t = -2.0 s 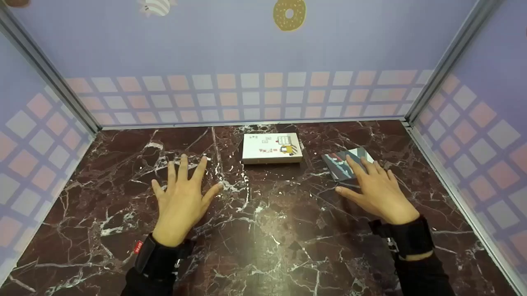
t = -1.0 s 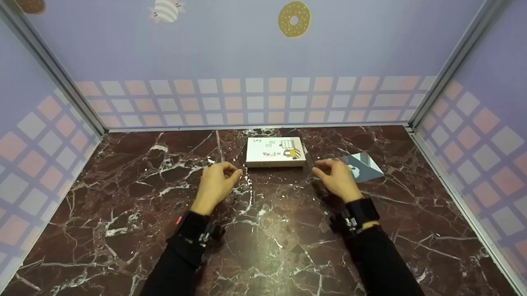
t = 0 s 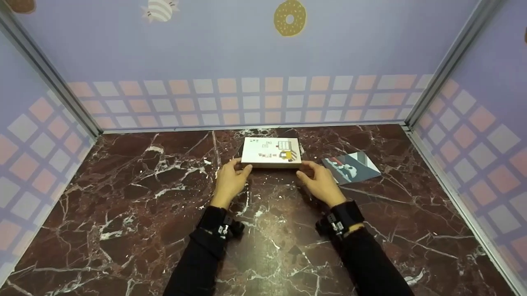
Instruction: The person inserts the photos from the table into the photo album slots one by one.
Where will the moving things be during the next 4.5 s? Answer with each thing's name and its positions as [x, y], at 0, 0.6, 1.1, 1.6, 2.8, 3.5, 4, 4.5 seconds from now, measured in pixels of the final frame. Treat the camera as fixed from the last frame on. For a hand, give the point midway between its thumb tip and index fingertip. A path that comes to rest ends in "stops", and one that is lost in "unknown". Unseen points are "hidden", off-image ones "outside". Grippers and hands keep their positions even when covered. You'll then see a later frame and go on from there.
white illustrated photo album: [271, 152] [269, 163] [268, 172] [267, 176] [268, 179] [267, 190] [266, 205] [267, 216]
left hand: [243, 158] [238, 160] [235, 160] [240, 166] [246, 177] [243, 189] [243, 204] [244, 216]
right hand: [296, 164] [286, 185] [269, 205] [267, 201] [292, 187] [286, 208] [288, 228] [294, 243]

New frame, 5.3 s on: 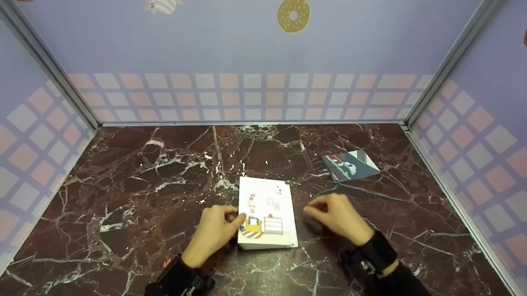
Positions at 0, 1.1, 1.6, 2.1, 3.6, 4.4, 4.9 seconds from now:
white illustrated photo album: [267, 212] [267, 211] [267, 211] [267, 211] [279, 216] stops
left hand: [242, 212] [242, 212] [242, 211] [242, 211] [255, 221] [256, 221] [253, 212]
right hand: [303, 207] [361, 170] [353, 158] [348, 156] [291, 188] [293, 183] [294, 177]

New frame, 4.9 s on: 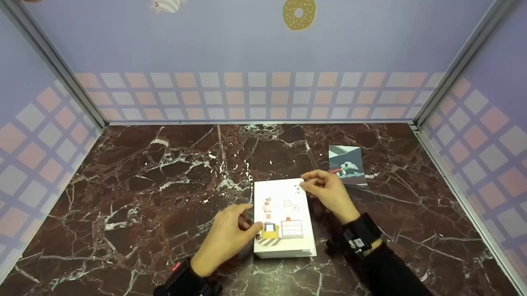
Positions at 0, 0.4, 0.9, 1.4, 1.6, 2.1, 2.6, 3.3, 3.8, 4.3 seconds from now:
white illustrated photo album: [283, 217] [284, 216] [283, 215] [282, 215] [282, 214] [282, 214] [279, 216] [263, 217] [256, 218] [257, 220]
left hand: [256, 213] [284, 228] [292, 235] [290, 233] [290, 233] [286, 230] [265, 224] [211, 226] [197, 240] [203, 246]
right hand: [298, 178] [298, 176] [298, 176] [299, 183] [297, 189] stops

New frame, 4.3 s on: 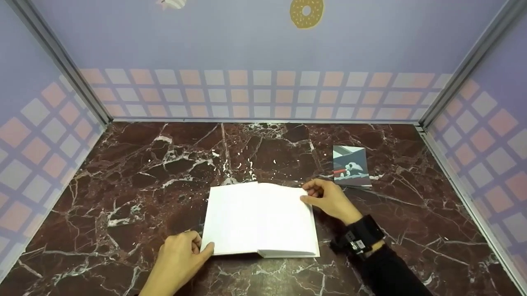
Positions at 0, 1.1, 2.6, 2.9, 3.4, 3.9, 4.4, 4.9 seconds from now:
dark blue cartoon photo: [351, 165] [351, 165] [350, 165] [351, 165] [351, 163] [351, 165] [353, 163] [354, 152]
left hand: [206, 244] [269, 232] stops
right hand: [299, 191] [299, 191] [355, 153] [356, 153] [356, 153] [359, 157] [366, 157] [368, 151]

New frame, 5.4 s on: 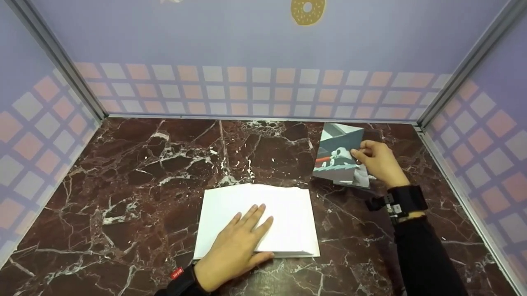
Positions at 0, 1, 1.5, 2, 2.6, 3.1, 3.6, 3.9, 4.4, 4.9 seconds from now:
dark blue cartoon photo: [338, 153] [301, 162] [296, 166] [296, 162] [293, 158] [293, 154] stops
left hand: [270, 232] [271, 220] stops
right hand: [351, 152] [313, 163] [310, 166] [309, 165] [305, 165] [302, 164] [297, 164] stops

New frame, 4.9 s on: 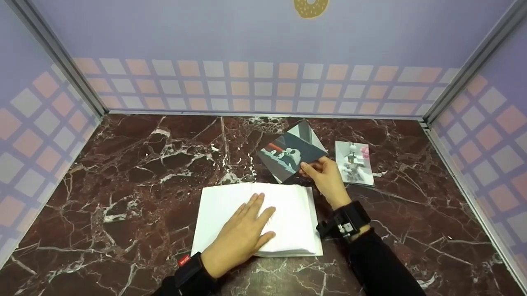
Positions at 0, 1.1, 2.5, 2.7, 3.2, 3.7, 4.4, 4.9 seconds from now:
dark blue cartoon photo: [292, 152] [292, 153] [282, 162] [280, 163] stops
right hand: [300, 161] [299, 164] [293, 166] [290, 165] [292, 162] stops

